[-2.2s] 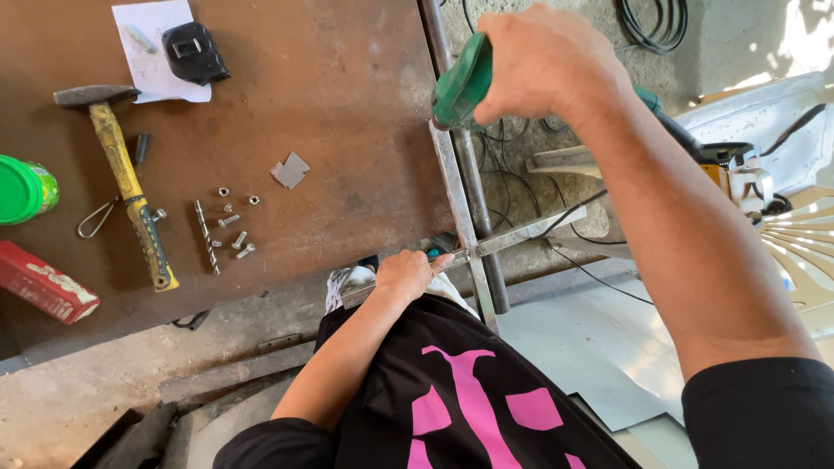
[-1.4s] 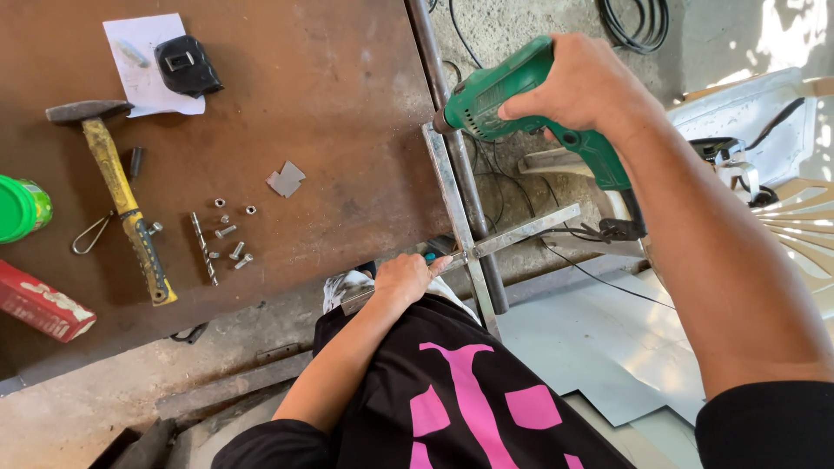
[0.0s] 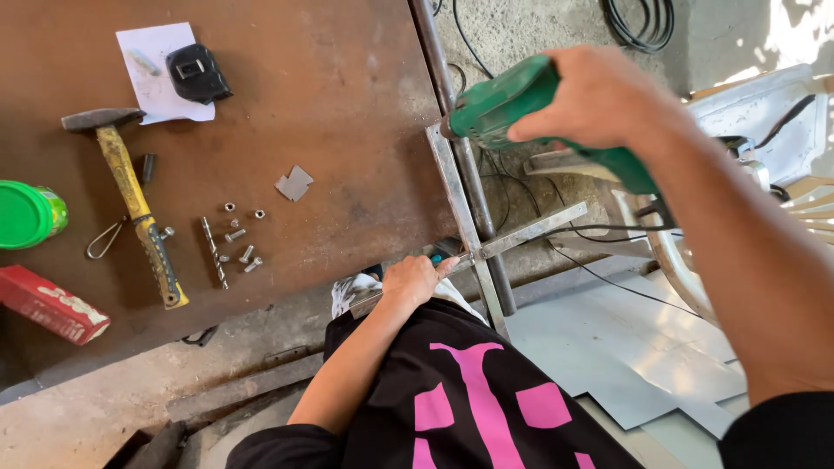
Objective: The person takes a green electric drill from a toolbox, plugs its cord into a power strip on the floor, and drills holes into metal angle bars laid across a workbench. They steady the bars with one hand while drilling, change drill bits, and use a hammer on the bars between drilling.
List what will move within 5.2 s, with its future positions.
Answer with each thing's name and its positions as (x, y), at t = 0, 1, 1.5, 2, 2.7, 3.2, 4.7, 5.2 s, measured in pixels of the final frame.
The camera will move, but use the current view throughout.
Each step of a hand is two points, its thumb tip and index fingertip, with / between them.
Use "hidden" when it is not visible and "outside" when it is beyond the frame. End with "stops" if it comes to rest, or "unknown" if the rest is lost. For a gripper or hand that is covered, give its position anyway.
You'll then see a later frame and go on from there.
green electric drill: (515, 104) (385, 64) (309, 67) (325, 82) stops
cross-shaped metal bars: (476, 254) (474, 251) (469, 245) (485, 252) (485, 255) (480, 256) (460, 256) (421, 246)
yellow-handled hammer: (136, 203) (136, 203) (136, 203) (136, 203) (136, 203) (136, 203) (132, 196) (92, 194)
short drill bit: hidden (292, 7) outside outside outside hidden hidden hidden
left hand: (456, 262)/(424, 281) (458, 260)/(427, 276) (457, 261)/(426, 278) (455, 259)/(424, 276) (452, 265)/(433, 288) (417, 288)/(403, 307) (169, 214)/(131, 205) (126, 206)/(97, 200)
right hand: (519, 136)/(531, 96) (416, 101)/(387, 60) (352, 125)/(322, 81) (506, 291)/(527, 281) (507, 300)/(518, 272) (498, 292)/(515, 266) (433, 254)/(452, 240) (330, 202)/(340, 180)

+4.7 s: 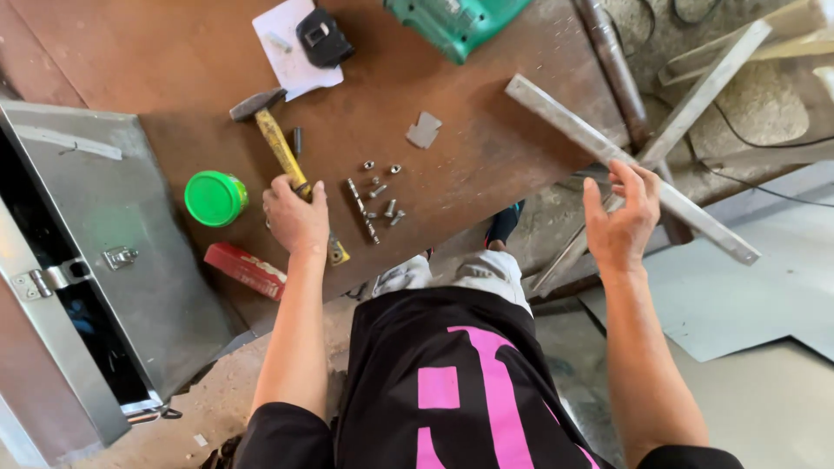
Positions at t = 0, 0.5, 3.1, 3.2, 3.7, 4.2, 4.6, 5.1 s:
green electric drill: (450, 18) (450, 18) outside outside (778, 124) (690, 222) (656, 228) (663, 239)
cross-shaped metal bars: (639, 172) (587, 168) (618, 182) (622, 185) (701, 182) stops
yellow-handled hammer: (292, 172) (271, 175) (299, 193) stops
short drill bit: hidden hidden hidden hidden hidden (546, 119) (536, 104) (567, 93)
left hand: (320, 186)/(291, 182) (287, 184)/(266, 181) (557, 267)/(538, 250) (559, 269)/(540, 252) (743, 141)/(712, 104) (657, 154)/(659, 161) (625, 148)/(631, 157) (647, 156)/(648, 164)
right hand: (587, 183)/(612, 161) (469, 141)/(478, 114) outside outside (755, 170)/outside outside outside outside

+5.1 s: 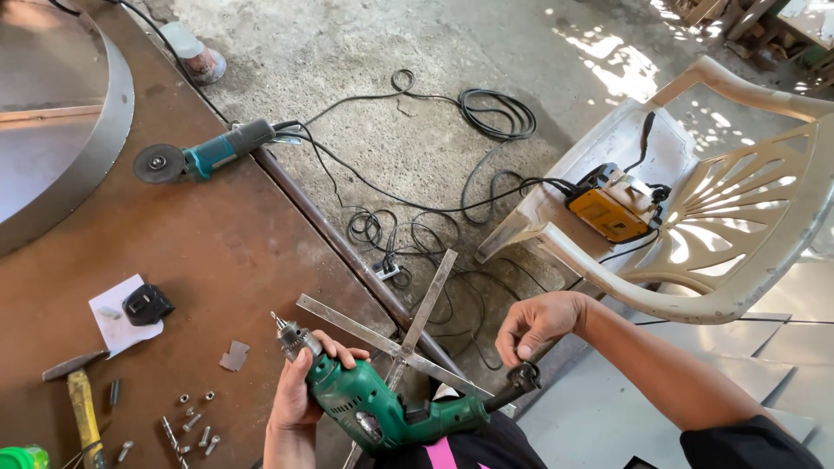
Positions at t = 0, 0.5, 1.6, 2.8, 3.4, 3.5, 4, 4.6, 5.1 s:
green electric drill: (361, 403) (365, 405) (390, 387) (396, 394) (390, 389) (392, 390) (390, 393) (397, 394) (392, 397)
short drill bit: (275, 318) (280, 318) (329, 290) (336, 302) (336, 294) (335, 292) (330, 296) (340, 297) (322, 301)
drill chuck key: (526, 371) (523, 372) (371, 304) (353, 312) (364, 303) (362, 305) (358, 304) (349, 313) hidden
left hand: (305, 351)/(330, 353) (313, 350)/(334, 353) (327, 312)/(372, 313) (339, 317)/(375, 326) (332, 313)/(374, 311) (330, 314)/(376, 316) (333, 322)/(366, 324) (347, 322)/(376, 322) (344, 328)/(349, 332)
right hand: (525, 360)/(517, 366) (521, 364)/(508, 369) (385, 298)/(382, 300) (338, 301)/(362, 305) (371, 308)/(364, 297) (374, 313)/(364, 304) (382, 284)/(364, 268) (368, 318)/(352, 313) (396, 364)/(376, 343)

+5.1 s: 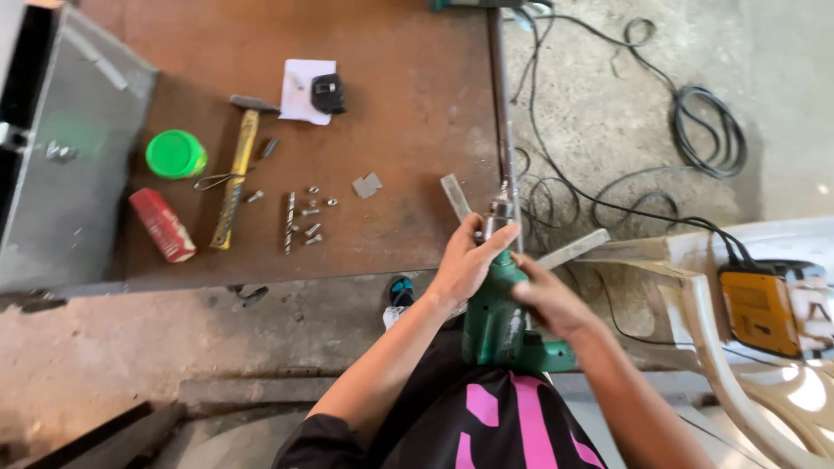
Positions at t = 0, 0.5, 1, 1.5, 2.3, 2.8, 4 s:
green electric drill: (496, 313) (492, 304) stops
long twist drill bit: (289, 221) (289, 221) (289, 221) (289, 221) (289, 221) (286, 214) (382, 188)
short drill bit: (503, 189) (494, 188) (352, 157) (285, 196) (286, 203) (250, 202) (250, 202)
left hand: (510, 227)/(500, 233) (497, 192)/(505, 198) (361, 153)/(362, 147) (289, 201)/(284, 198) (297, 216)/(287, 225) (279, 209)/(276, 211) (398, 192)/(394, 182)
right hand: (517, 290)/(501, 259) (490, 296)/(482, 268) (480, 299)/(475, 273) (480, 288)/(475, 267) (484, 287)/(480, 267) (483, 290)/(477, 268) (479, 298)/(477, 271)

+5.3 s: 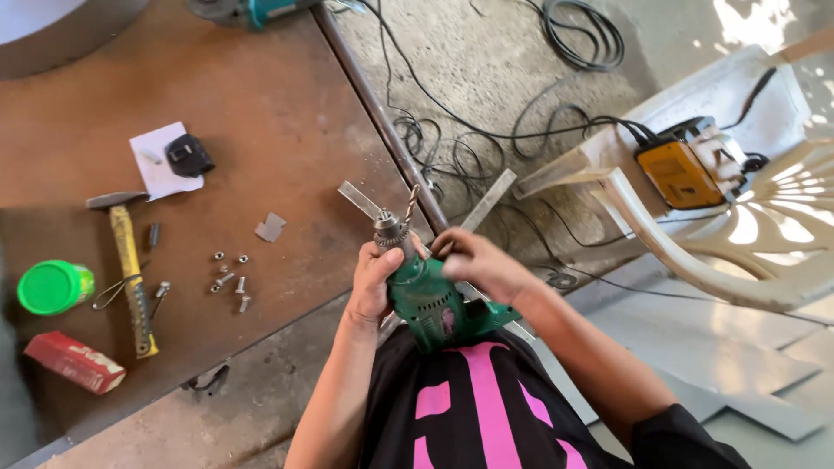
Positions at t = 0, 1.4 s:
long twist drill bit: (410, 208) (381, 204)
left hand: (398, 252)/(417, 254) (393, 232)/(411, 238)
right hand: (447, 271)/(435, 251) (498, 325)/(473, 295)

